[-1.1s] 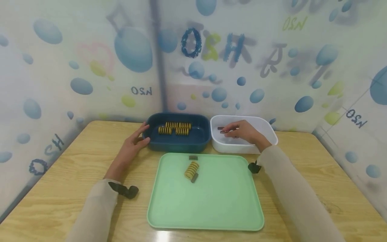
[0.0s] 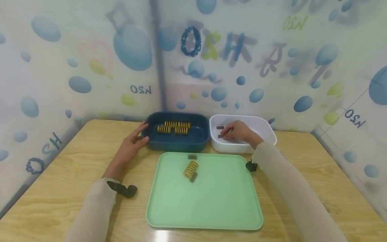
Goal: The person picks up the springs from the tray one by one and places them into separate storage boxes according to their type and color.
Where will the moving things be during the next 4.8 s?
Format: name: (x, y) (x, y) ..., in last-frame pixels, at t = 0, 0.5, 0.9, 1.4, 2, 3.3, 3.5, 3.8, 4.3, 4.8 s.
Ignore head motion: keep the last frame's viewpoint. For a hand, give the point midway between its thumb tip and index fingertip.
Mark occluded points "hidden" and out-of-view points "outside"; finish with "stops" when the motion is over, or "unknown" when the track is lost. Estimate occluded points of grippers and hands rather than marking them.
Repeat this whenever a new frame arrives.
right hand: (220, 136) (220, 135) (220, 135) (221, 133) (221, 130) (199, 154) (194, 161) (189, 167) (188, 168) (187, 170)

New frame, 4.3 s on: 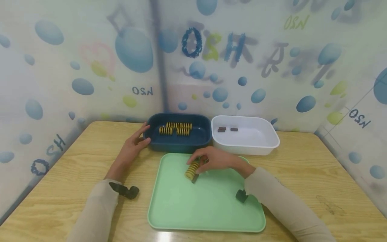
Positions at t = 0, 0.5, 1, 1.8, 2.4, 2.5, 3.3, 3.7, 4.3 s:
large yellow spring: (192, 170) (192, 170) (191, 171) (188, 156) (181, 141) (181, 141) (178, 135) stops
right hand: (189, 169) (188, 171) (187, 173) (183, 158) (176, 143) (175, 142) (172, 136) stops

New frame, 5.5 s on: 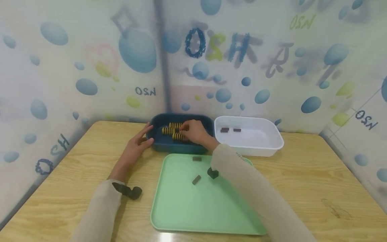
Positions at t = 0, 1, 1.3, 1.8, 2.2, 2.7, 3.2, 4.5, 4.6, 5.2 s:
right hand: (176, 131) (175, 135) (174, 134) (176, 133) (176, 134) (174, 135) (185, 131) (194, 169) (195, 170) (197, 177)

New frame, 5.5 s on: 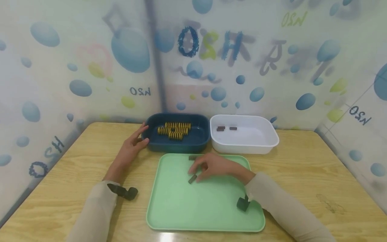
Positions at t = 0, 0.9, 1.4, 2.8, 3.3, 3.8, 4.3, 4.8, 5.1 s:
small brown spring: (192, 179) (193, 179) (193, 179) (206, 154) (217, 141) (225, 135) (232, 130) (232, 132) (232, 134)
right hand: (190, 178) (189, 180) (190, 181) (203, 155) (214, 143) (222, 137) (228, 132) stops

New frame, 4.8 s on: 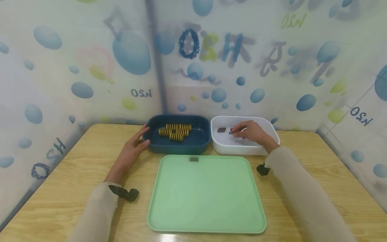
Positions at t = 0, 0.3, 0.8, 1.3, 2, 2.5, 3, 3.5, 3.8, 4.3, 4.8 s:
right hand: (230, 134) (230, 136) (231, 137) (232, 135) (232, 129) (230, 123) (216, 131) (198, 148) (192, 155) (189, 163) (190, 165)

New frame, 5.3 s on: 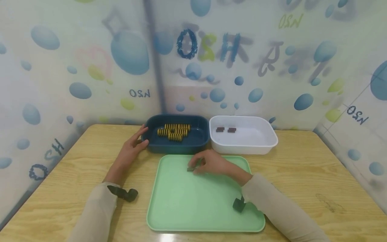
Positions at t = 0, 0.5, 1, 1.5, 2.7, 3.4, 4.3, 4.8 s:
small brown spring: (191, 169) (191, 170) (190, 170) (191, 166) (213, 143) (225, 135) (227, 137) (227, 138)
right hand: (188, 170) (188, 171) (188, 171) (188, 167) (208, 144) (223, 136) (224, 137) (225, 138)

